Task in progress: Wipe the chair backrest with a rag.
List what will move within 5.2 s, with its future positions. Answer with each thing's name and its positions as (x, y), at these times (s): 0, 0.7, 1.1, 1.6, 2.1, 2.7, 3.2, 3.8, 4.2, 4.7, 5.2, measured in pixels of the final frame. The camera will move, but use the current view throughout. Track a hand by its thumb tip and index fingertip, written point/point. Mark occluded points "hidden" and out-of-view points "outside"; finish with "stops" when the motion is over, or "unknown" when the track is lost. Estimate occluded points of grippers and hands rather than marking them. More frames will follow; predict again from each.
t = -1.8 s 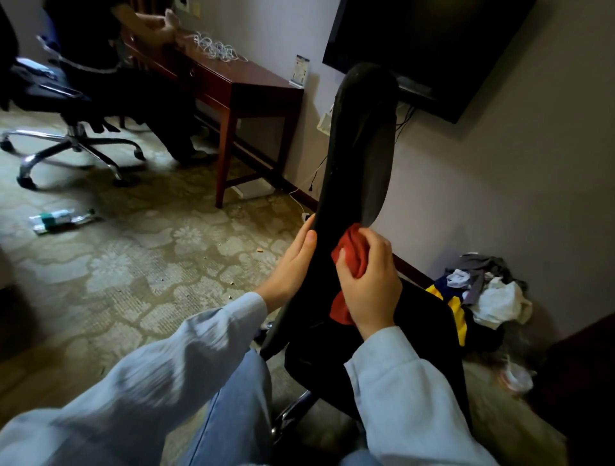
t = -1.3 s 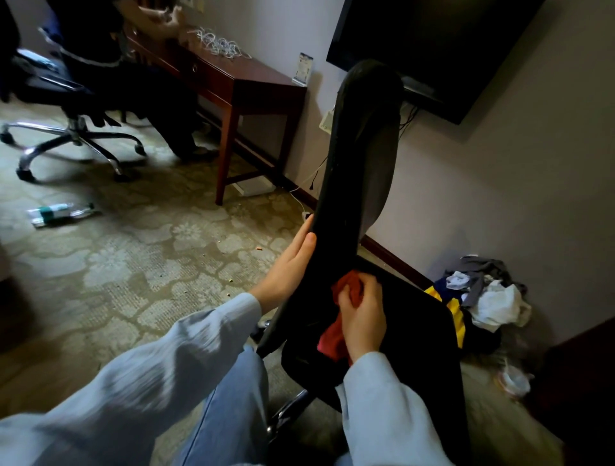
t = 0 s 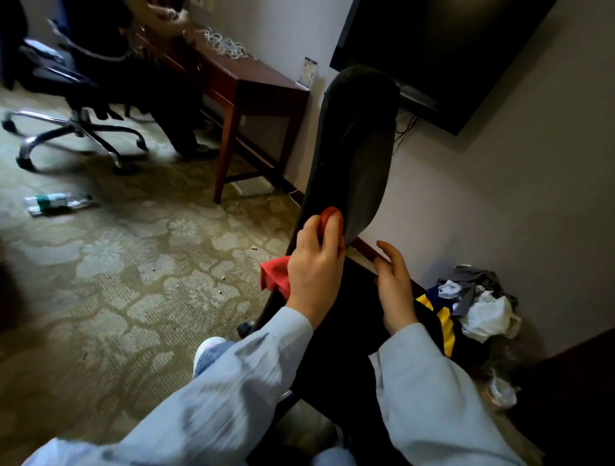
red rag: (300, 252) (293, 285) (311, 257) (274, 328) (312, 267) (293, 345) (307, 280) (276, 327) (296, 313) (282, 320) (299, 312)
black leather swivel chair: (346, 269) (333, 265) (338, 263) (331, 268) (336, 256) (323, 269) (322, 259) (314, 268) (318, 265) stops
left hand: (336, 241)/(333, 217) (304, 289)/(299, 263) (332, 257)/(325, 232) (307, 315)/(309, 298) (335, 265)/(327, 242) (298, 323)/(293, 312) (322, 277)/(313, 259) (280, 321)/(266, 314) (296, 303)/(287, 294) (291, 320)/(284, 307) (303, 303)/(297, 295)
right hand: (374, 256)/(373, 236) (328, 224)/(345, 184) (333, 229)/(342, 186) (336, 249)/(337, 207) (336, 267)/(336, 229) (330, 280)/(329, 235) (330, 284)/(330, 236) (309, 282)/(330, 238) (317, 290)/(330, 246) (323, 288)/(328, 247) (324, 291)/(329, 247)

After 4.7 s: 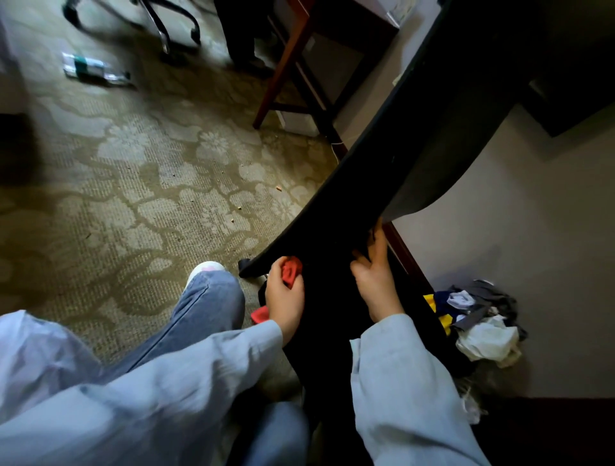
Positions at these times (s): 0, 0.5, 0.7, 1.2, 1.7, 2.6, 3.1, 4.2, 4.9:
red rag: (289, 275) (312, 274) (338, 269) (299, 258) (258, 303) (285, 270) (258, 308) (287, 282) (300, 310)
black leather swivel chair: (351, 231) (353, 230) (356, 226) (358, 214) (349, 228) (349, 245) (352, 260) (366, 276) (385, 276)
left hand: (300, 279)/(296, 262) (320, 267)/(316, 255) (345, 254)/(340, 242) (356, 242)/(364, 218) (291, 291)/(292, 273) (289, 273)/(296, 256) (287, 303)/(291, 293) (293, 304)/(307, 297) (324, 330)/(335, 319)
right hand: (350, 259)/(372, 213) (349, 262)/(373, 215) (359, 265)/(375, 216) (364, 243)/(365, 220) (356, 267)/(371, 218) (346, 273)/(371, 223) (326, 369)/(325, 333) (346, 427)/(345, 387) (347, 410)/(348, 378)

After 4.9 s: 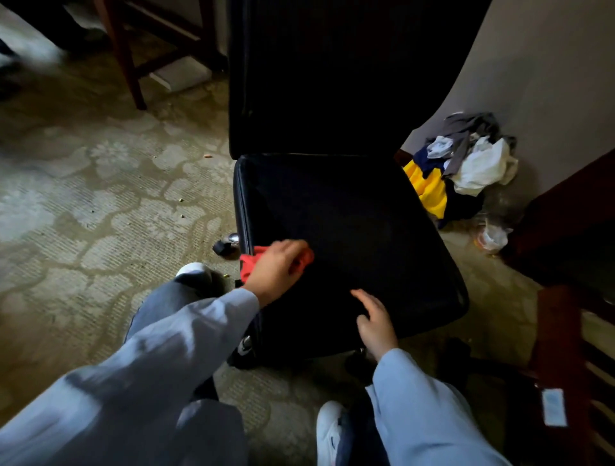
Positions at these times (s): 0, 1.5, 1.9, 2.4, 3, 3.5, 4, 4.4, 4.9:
red rag: (264, 261) (242, 268) (285, 293) (320, 294) (328, 257) (378, 311) (380, 298) (347, 333) (265, 315)
black leather swivel chair: (332, 173) (349, 183) (356, 189) (354, 188) (373, 194) (377, 191) (378, 197) (386, 209) (402, 217)
left hand: (299, 264)/(304, 247) (283, 246)/(274, 233) (322, 286)/(322, 266) (329, 279)/(331, 258) (362, 233)/(359, 227) (423, 319)/(426, 310) (421, 326)/(420, 323) (369, 375)/(383, 370) (272, 314)/(264, 306)
right hand: (362, 318)/(350, 290) (304, 336)/(294, 297) (395, 334)/(392, 304) (420, 344)/(430, 315) (401, 362)/(410, 329) (423, 367)/(429, 342) (419, 371)/(416, 345) (415, 383)/(409, 349) (373, 376)/(372, 330)

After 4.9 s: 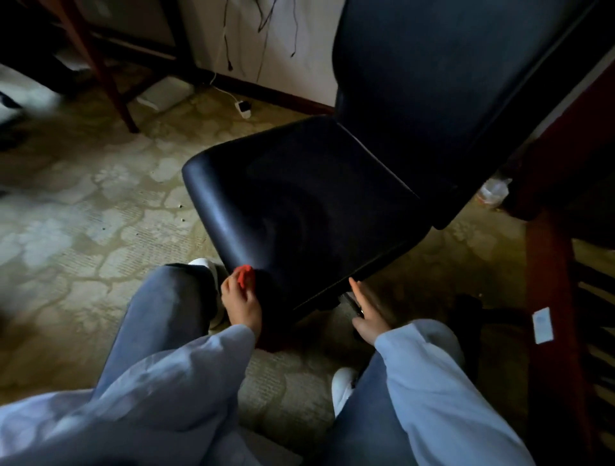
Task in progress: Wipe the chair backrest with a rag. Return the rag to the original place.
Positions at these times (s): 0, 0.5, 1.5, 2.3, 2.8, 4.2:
red rag: (245, 278) (280, 294) (277, 289) (354, 333) (356, 328) outside
black leather swivel chair: (360, 168) (360, 166) (313, 157) (296, 157) (300, 153) (317, 162)
left hand: (250, 274)/(245, 271) (282, 296)/(278, 287) (299, 278)/(298, 265) (335, 321)/(348, 297) (298, 315)/(322, 297) (446, 318)/(444, 298)
right hand: (355, 319)/(350, 279) (338, 310)/(341, 275) (352, 317)/(357, 286) (363, 316)/(366, 303) (369, 311)/(374, 299) outside

